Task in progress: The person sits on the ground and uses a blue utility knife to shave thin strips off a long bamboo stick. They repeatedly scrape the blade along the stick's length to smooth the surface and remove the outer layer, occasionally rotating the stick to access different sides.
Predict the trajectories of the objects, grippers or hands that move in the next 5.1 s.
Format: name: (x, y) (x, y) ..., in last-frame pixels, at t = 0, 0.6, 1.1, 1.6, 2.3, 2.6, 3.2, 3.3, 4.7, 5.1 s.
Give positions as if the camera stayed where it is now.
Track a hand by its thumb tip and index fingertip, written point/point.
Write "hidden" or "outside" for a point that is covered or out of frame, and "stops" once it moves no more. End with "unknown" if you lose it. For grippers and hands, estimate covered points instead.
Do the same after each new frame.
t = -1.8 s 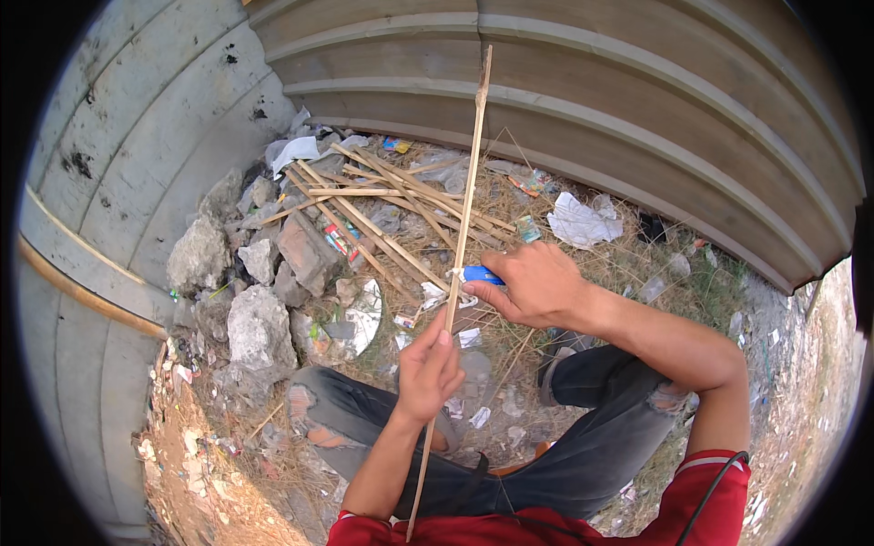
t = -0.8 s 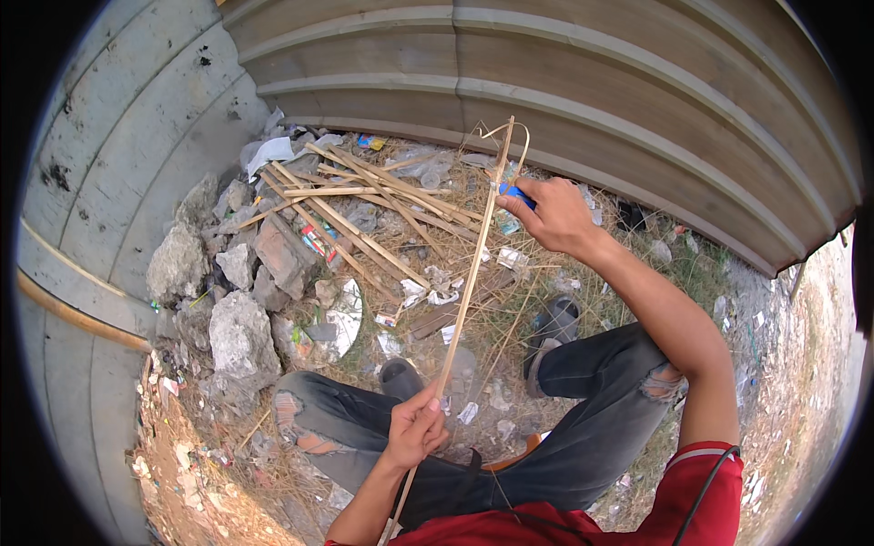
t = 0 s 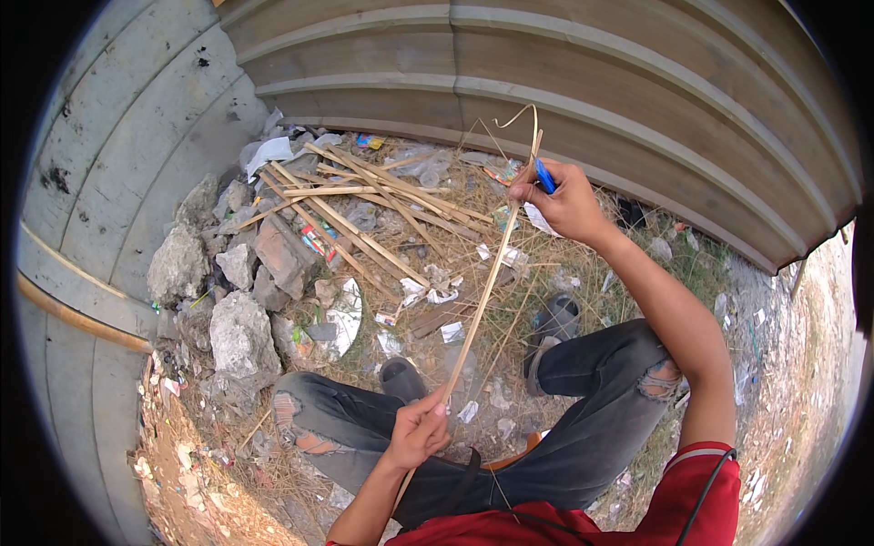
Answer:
long bamboo stick: (479, 311) (476, 305) (463, 287) (469, 292) (469, 296) (473, 298) (515, 294) (517, 292) (445, 271) (479, 289)
blue utility knife: (545, 177) (602, 157) (507, 209) (512, 209) (522, 210) (521, 209) (594, 166) (599, 167) (456, 304) (526, 176)
thin curled bamboo shaving: (534, 120) (580, 112) hidden hidden hidden hidden hidden hidden hidden hidden
left hand: (441, 408)/(453, 380) (436, 417)/(457, 390) (441, 381)/(461, 355) (455, 378)/(457, 351) (447, 375)/(458, 354) (450, 374)/(461, 356) (449, 438)/(455, 410) (440, 444)/(448, 423) (426, 378)/(438, 359) (426, 436)/(440, 424)
right hand: (513, 192)/(519, 192) (571, 135)/(563, 145) (466, 238)/(476, 236) (476, 225)/(480, 237) (486, 227)/(480, 203) (483, 229)/(481, 204) (564, 137)/(559, 131) (570, 135)/(565, 132) (451, 311)/(468, 293) (518, 176)/(529, 188)

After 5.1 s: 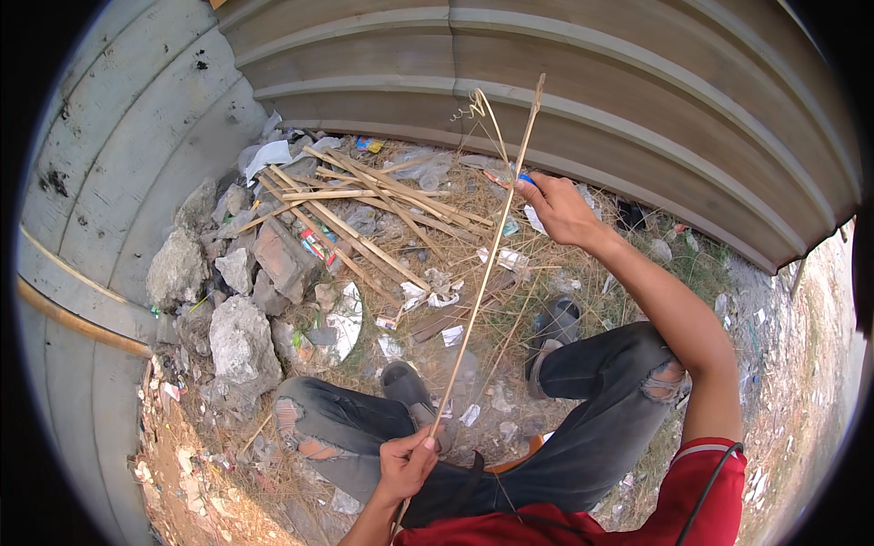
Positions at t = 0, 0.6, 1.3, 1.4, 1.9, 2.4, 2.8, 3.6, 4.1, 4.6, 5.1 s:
long bamboo stick: (481, 293) (490, 314) (509, 312) (504, 313) (489, 287) (474, 272) (480, 259) (478, 256) (488, 254) (477, 242) (466, 241)
blue utility knife: (527, 180) (572, 162) (589, 158) (601, 152) (555, 182) (531, 209) (528, 186) (515, 186) (537, 150) (504, 174) (488, 206)
thin curled bamboo shaving: (492, 120) (565, 73) (642, 34) (655, 91) hidden hidden hidden hidden hidden hidden hidden
left hand: (429, 441)/(443, 428) (408, 491)/(424, 483) (417, 485)/(425, 473) (413, 485)/(423, 473) (423, 453)/(437, 438) (425, 439)/(443, 420) (407, 461)/(418, 450) (411, 450)/(420, 438) (411, 455)/(417, 444) (420, 441)/(424, 429) (432, 434)/(437, 421)
right hand: (519, 181)/(529, 192) (559, 161)/(574, 172) (570, 157)/(581, 168) (576, 150)/(581, 160) (521, 156)/(509, 173) (483, 204)/(487, 219) (518, 190)/(522, 186) (506, 199)/(515, 206) (529, 152)/(538, 168) (498, 184)/(504, 193) (484, 209)/(501, 217)

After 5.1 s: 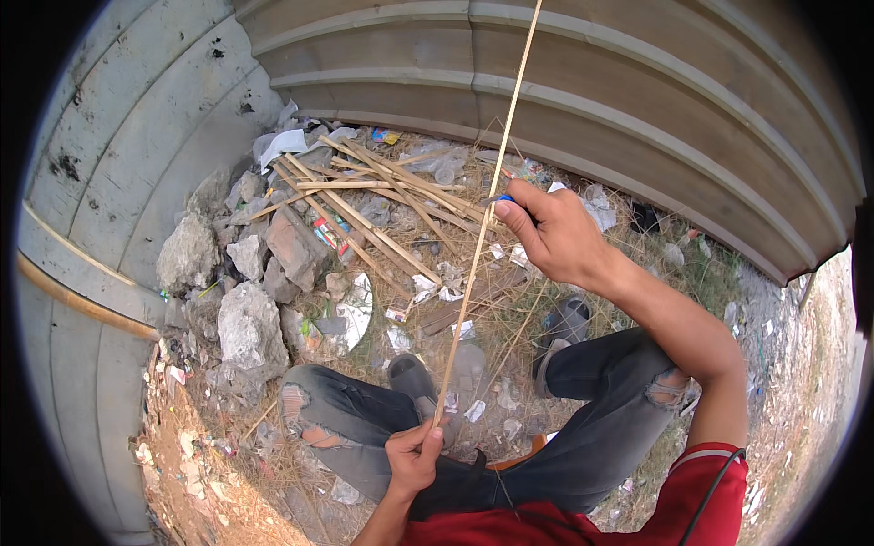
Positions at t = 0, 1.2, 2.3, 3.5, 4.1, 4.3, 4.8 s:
long bamboo stick: (482, 235) (497, 226) (474, 214) (477, 213) (450, 198) (439, 201) (442, 207)
blue utility knife: (507, 201) (529, 161) (479, 244) (482, 278) (519, 260) (505, 239) (456, 319)
left hand: (438, 428)/(443, 415) (442, 418)/(442, 402) (443, 402)/(446, 386) (437, 396)/(441, 377) (436, 378)/(435, 358) stops
right hand: (502, 204)/(518, 212) (520, 181)/(536, 189) (475, 255)/(496, 253) (449, 311)/(492, 298) (518, 276)/(535, 255) (502, 256)/(517, 248) (449, 334)/(467, 310)

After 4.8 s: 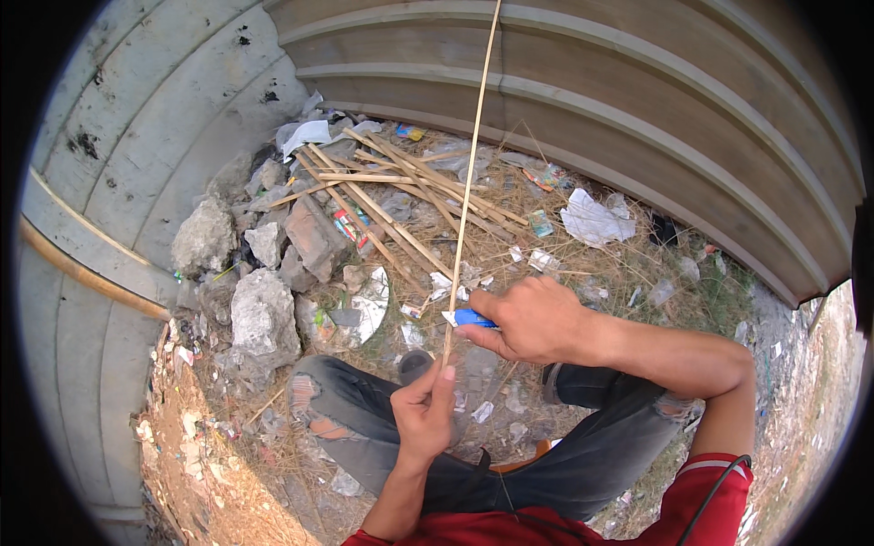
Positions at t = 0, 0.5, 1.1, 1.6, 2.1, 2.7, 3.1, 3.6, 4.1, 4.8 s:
long bamboo stick: (466, 207) (460, 208) (463, 208) (487, 224) (535, 235) (526, 221) (503, 211) (538, 218) (558, 270) (474, 318)
blue utility knife: (474, 319) (464, 331) (477, 331) (504, 241) (556, 161) (556, 227) (526, 258) (608, 173) (713, 157) (553, 241)
left hand: (450, 373)/(455, 354) (445, 372)/(451, 355) (445, 388)/(450, 367) (458, 408)/(469, 394) (462, 439)/(468, 427) (461, 433)/(477, 424) (456, 424)/(482, 425) (444, 435)/(447, 425) (382, 512)/(380, 507) (486, 316)/(494, 284)
right hand: (466, 334)/(485, 312) (460, 346)/(480, 322) (468, 346)/(493, 326) (480, 278)/(504, 271) (549, 170)/(563, 191) (508, 251)/(518, 248) (486, 299)/(505, 277) (548, 186)/(561, 206) (649, 113)/(631, 130) (499, 253)/(514, 262)

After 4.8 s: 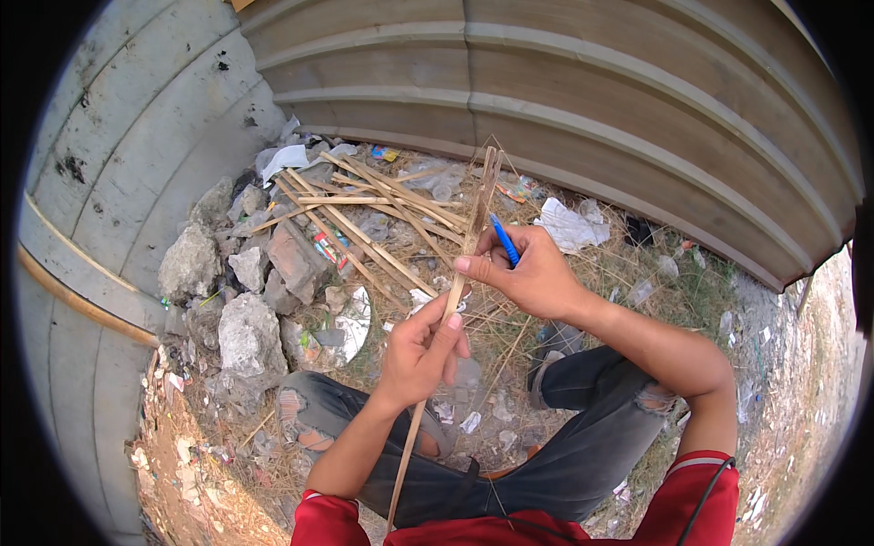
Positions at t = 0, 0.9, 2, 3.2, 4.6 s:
long bamboo stick: (444, 325) (410, 333) (298, 212) (321, 223) (305, 186)
blue utility knife: (507, 244) (569, 223) hidden (565, 423) (565, 423)
machete: hidden hidden (674, 368) hidden (677, 397)
left hand: (455, 322)/(462, 292) (341, 386)/(353, 370) (429, 275)/(428, 274) (446, 289)/(445, 287) (434, 279)/(431, 277)
right hand: (462, 262)/(479, 270) (537, 204)/(551, 222) (669, 379)/(681, 377) (646, 372)/(651, 377) (630, 374)/(623, 375)

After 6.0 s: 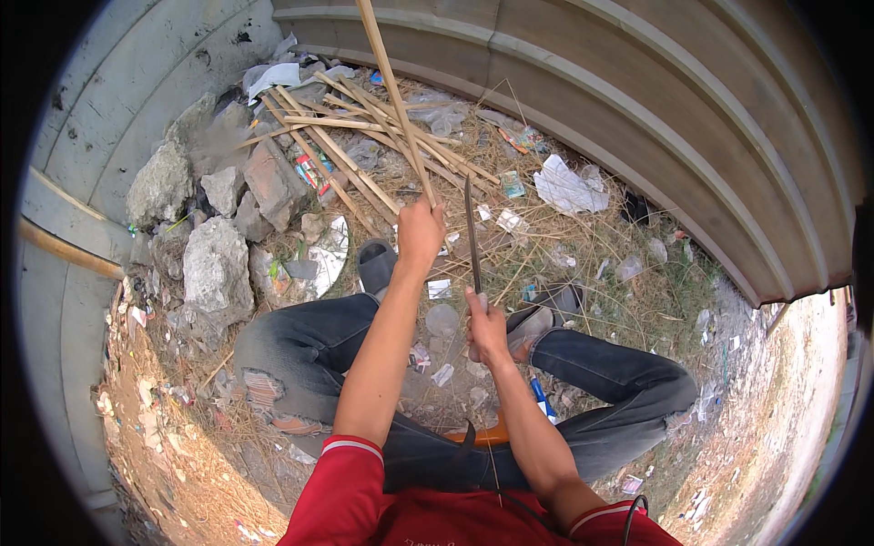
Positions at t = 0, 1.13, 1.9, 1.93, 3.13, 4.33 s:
long bamboo stick: (393, 93) (378, 102) (326, 122) (336, 112) (314, 108) (327, 113)
machete: (474, 253) (462, 317) (496, 249) (501, 242) (471, 294) (517, 228)
left hand: (437, 206)/(432, 202) (441, 215)/(437, 215) (429, 219)/(426, 215) (430, 218)/(428, 214) (447, 218)/(449, 216) (438, 215)/(438, 213)
right hand: (475, 291)/(474, 317) (473, 328)/(465, 350) (488, 309)/(474, 334) (490, 305)/(474, 330) (476, 321)/(465, 348) (496, 293)/(474, 315)

